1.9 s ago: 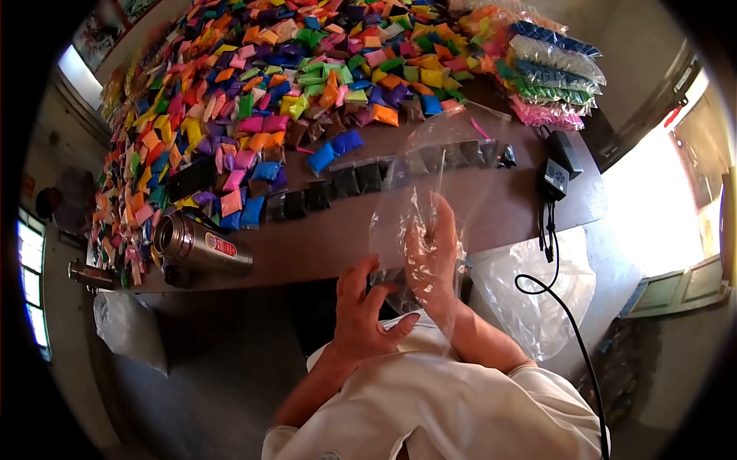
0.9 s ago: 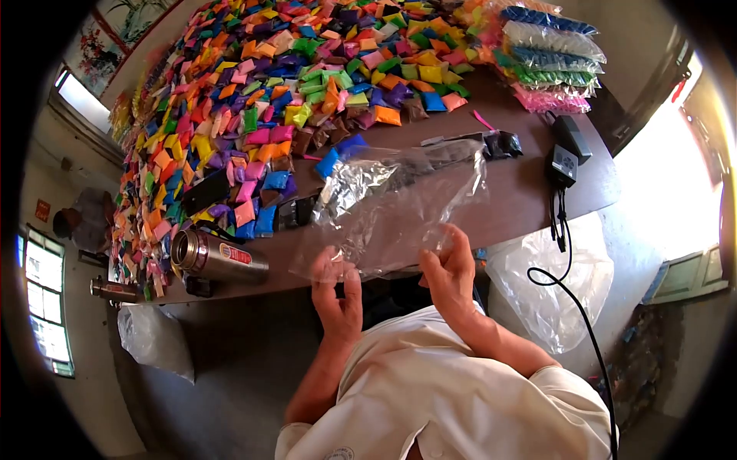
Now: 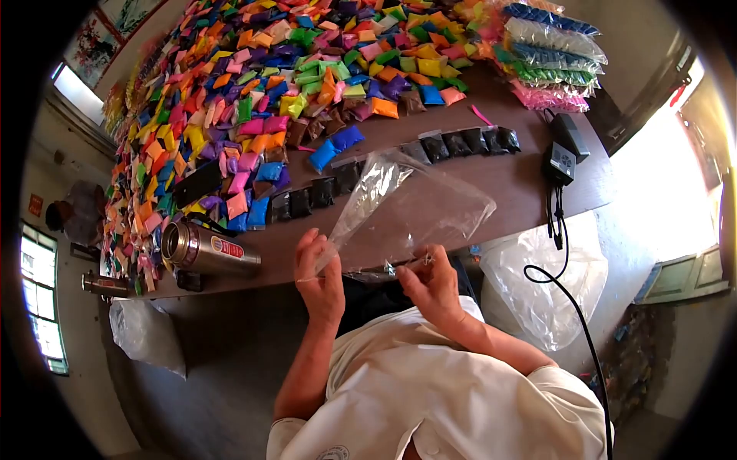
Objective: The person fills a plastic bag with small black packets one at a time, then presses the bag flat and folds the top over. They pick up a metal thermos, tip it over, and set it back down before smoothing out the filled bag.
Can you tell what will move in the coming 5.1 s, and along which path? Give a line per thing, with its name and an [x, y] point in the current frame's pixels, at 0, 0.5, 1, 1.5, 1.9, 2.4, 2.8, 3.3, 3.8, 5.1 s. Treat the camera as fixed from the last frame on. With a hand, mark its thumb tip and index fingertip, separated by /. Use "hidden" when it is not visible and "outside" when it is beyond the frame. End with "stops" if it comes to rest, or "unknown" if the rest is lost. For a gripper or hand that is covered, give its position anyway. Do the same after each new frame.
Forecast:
clear plastic bag: [403, 213] [408, 219] [420, 210] [408, 207] [399, 222] [414, 240] [413, 233] [428, 210] [409, 214] [402, 218]
left hand: [332, 252]/[329, 240] [335, 256]/[336, 246] [343, 257]/[342, 247] [353, 253]/[351, 248] [340, 252]/[344, 243] [349, 256]/[349, 248] [355, 257]/[353, 251] [352, 250]/[356, 249] [352, 245]/[349, 239] [340, 246]/[342, 241]
right hand: [401, 270]/[420, 259] [409, 248]/[409, 240] [386, 255]/[386, 244] [362, 262]/[359, 254] [438, 229]/[436, 227] [448, 234]/[441, 221] [458, 229]/[449, 208] [397, 252]/[393, 244] [360, 266]/[369, 257] [352, 272]/[358, 262]

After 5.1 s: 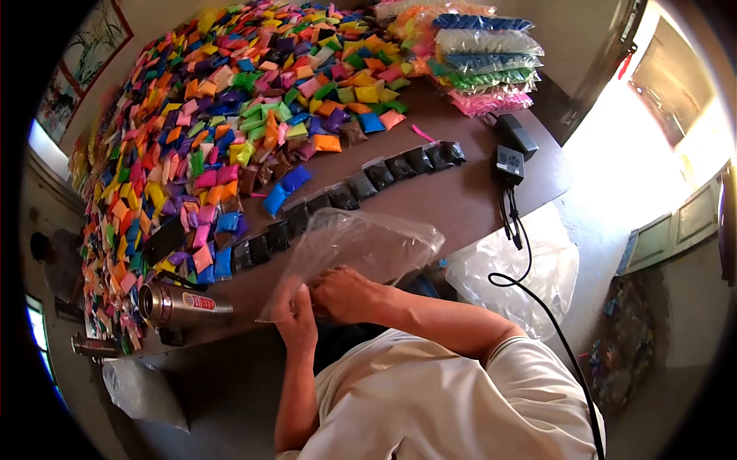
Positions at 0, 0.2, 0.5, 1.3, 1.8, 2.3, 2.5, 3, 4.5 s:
clear plastic bag: [355, 251] [344, 256] [333, 266] [316, 261] [316, 262] [319, 261] [321, 264] [322, 261] [334, 252]
small black packets: [447, 153] [447, 153] [447, 153] [447, 153] [446, 154] [444, 152] [438, 157] [432, 155] [334, 282]
left hand: [300, 287]/[302, 282] [294, 288]/[296, 284] [283, 292]/[289, 289] [269, 297]/[280, 301] [272, 299]/[283, 304] [275, 298]/[286, 303] [275, 300]/[287, 304] [274, 301]/[287, 305] [296, 293]/[305, 291]
right hand: [317, 309]/[321, 298] [310, 312]/[317, 303] [340, 343]/[339, 334] [461, 147]/[471, 144] [454, 152]/[464, 148] [450, 148]/[452, 144] [447, 150]/[452, 147] [425, 155]/[442, 157] [336, 293]/[339, 265]

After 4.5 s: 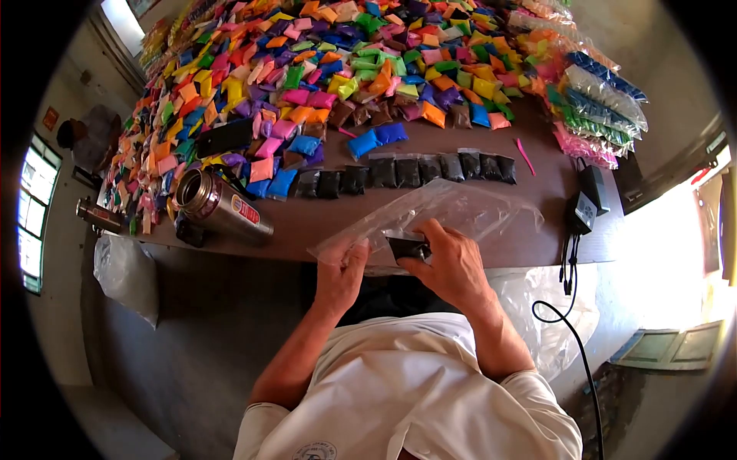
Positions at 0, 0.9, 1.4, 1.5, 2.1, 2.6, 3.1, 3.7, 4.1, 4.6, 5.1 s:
clear plastic bag: [420, 219] [411, 217] [405, 209] [406, 208] [409, 208] [409, 209] [422, 212] [413, 205] stops
small black packets: [408, 247] [385, 240] [377, 231] [376, 230] [375, 228] [380, 230] [380, 229] [374, 228] [375, 235] [378, 241] [376, 241]
left hand: [366, 243]/[371, 244] [360, 237]/[363, 245] [352, 229]/[361, 239] [353, 233]/[361, 242] [357, 234]/[361, 224] [346, 238]/[356, 247] [355, 258]/[351, 240] [372, 258]/[360, 234] [368, 256]/[359, 237] [362, 255]/[355, 235] [356, 254]/[351, 236]
right hand: [406, 259]/[423, 233] [386, 252]/[397, 231] [374, 243]/[392, 229] [373, 244]/[390, 228] [368, 242]/[389, 223] [379, 242]/[392, 230] [376, 237]/[391, 225] [373, 241]/[382, 223] [382, 246]/[376, 227] [388, 260]/[373, 224] [388, 257]/[372, 230]

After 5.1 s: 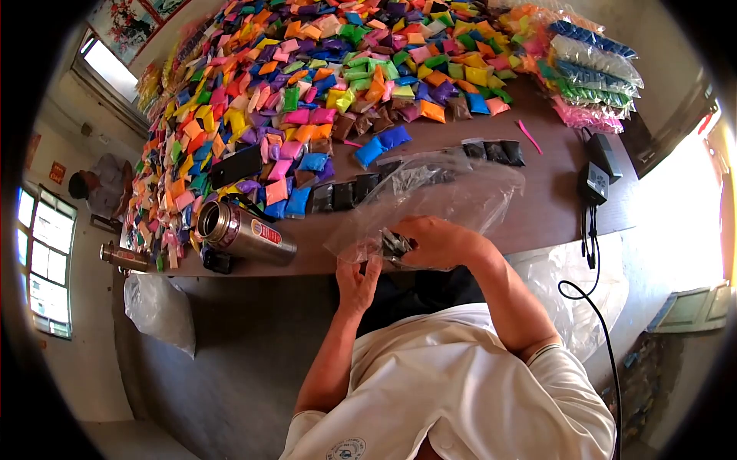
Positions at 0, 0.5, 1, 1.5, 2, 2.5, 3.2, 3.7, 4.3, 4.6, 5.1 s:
left hand: [378, 259]/[371, 243] [379, 258]/[374, 244] [379, 258]/[373, 243] [380, 260]/[372, 241] [381, 258]/[376, 242] [381, 254]/[376, 242] [387, 241]/[377, 233] stops
right hand: [408, 257]/[389, 233] [398, 253]/[390, 236] [398, 238]/[406, 231] [391, 250]/[394, 239] [389, 248]/[394, 238] [390, 241]/[398, 243] [393, 231]/[394, 229] [541, 178]/[533, 183] [513, 152]/[525, 152] [511, 137]/[510, 146] [492, 152]/[504, 155]

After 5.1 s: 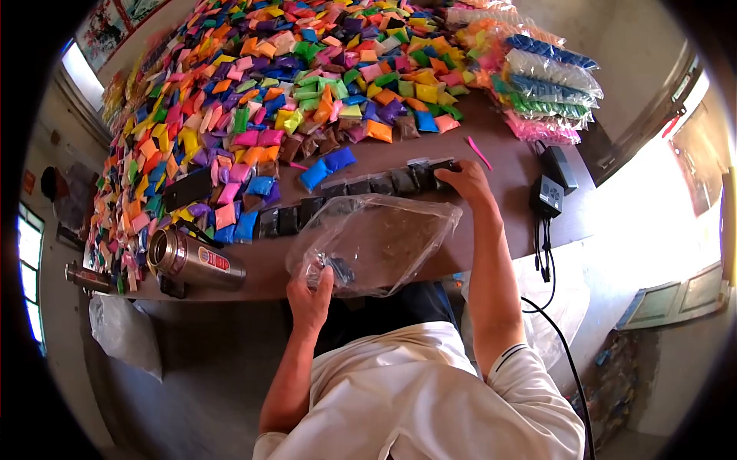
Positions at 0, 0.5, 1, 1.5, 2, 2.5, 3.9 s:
clear plastic bag: [371, 243] [372, 242] [369, 237] [368, 228] [366, 229] [378, 242] [380, 241]
small black packets: [443, 171] [509, 201] [362, 249] [351, 254] [352, 257] stops
small black packets: [415, 178] [415, 178] [415, 178] [415, 178] [415, 178] [415, 178] [394, 173]
right hand: [438, 171]/[451, 174] [517, 197]/[514, 184] [352, 261]/[372, 230] [357, 274]/[361, 243] [358, 271]/[362, 250] [477, 269]/[465, 270] [401, 170]/[407, 162]

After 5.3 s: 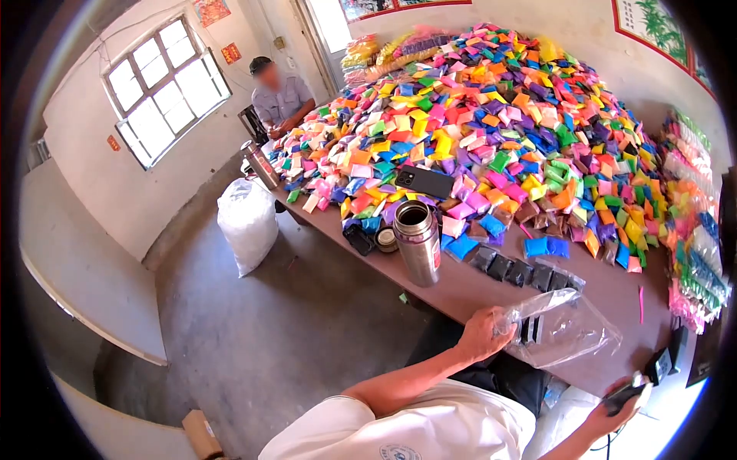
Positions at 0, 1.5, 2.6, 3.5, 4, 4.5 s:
clear plastic bag: [557, 330] [554, 331] [557, 330] [554, 326] [542, 329] [541, 330]
small black packets: [519, 329] [522, 330] [519, 329] [517, 327] [503, 322] [505, 322]
small black packets: [533, 329] [535, 329] [532, 329] [531, 328] [517, 325] [519, 326]
small black packets: [623, 397] [563, 320] [549, 328] [543, 332] [531, 332] [533, 331]
left hand: [512, 326]/[508, 314] [514, 330]/[507, 315] [508, 326]/[508, 311] [510, 324]/[508, 313] [498, 321]/[494, 310] [497, 321]/[496, 310]
right hand: [628, 396]/[639, 384] [557, 321]/[573, 306] [546, 344]/[560, 316] [540, 344]/[553, 326] [524, 346]/[543, 326] [527, 352]/[542, 328]

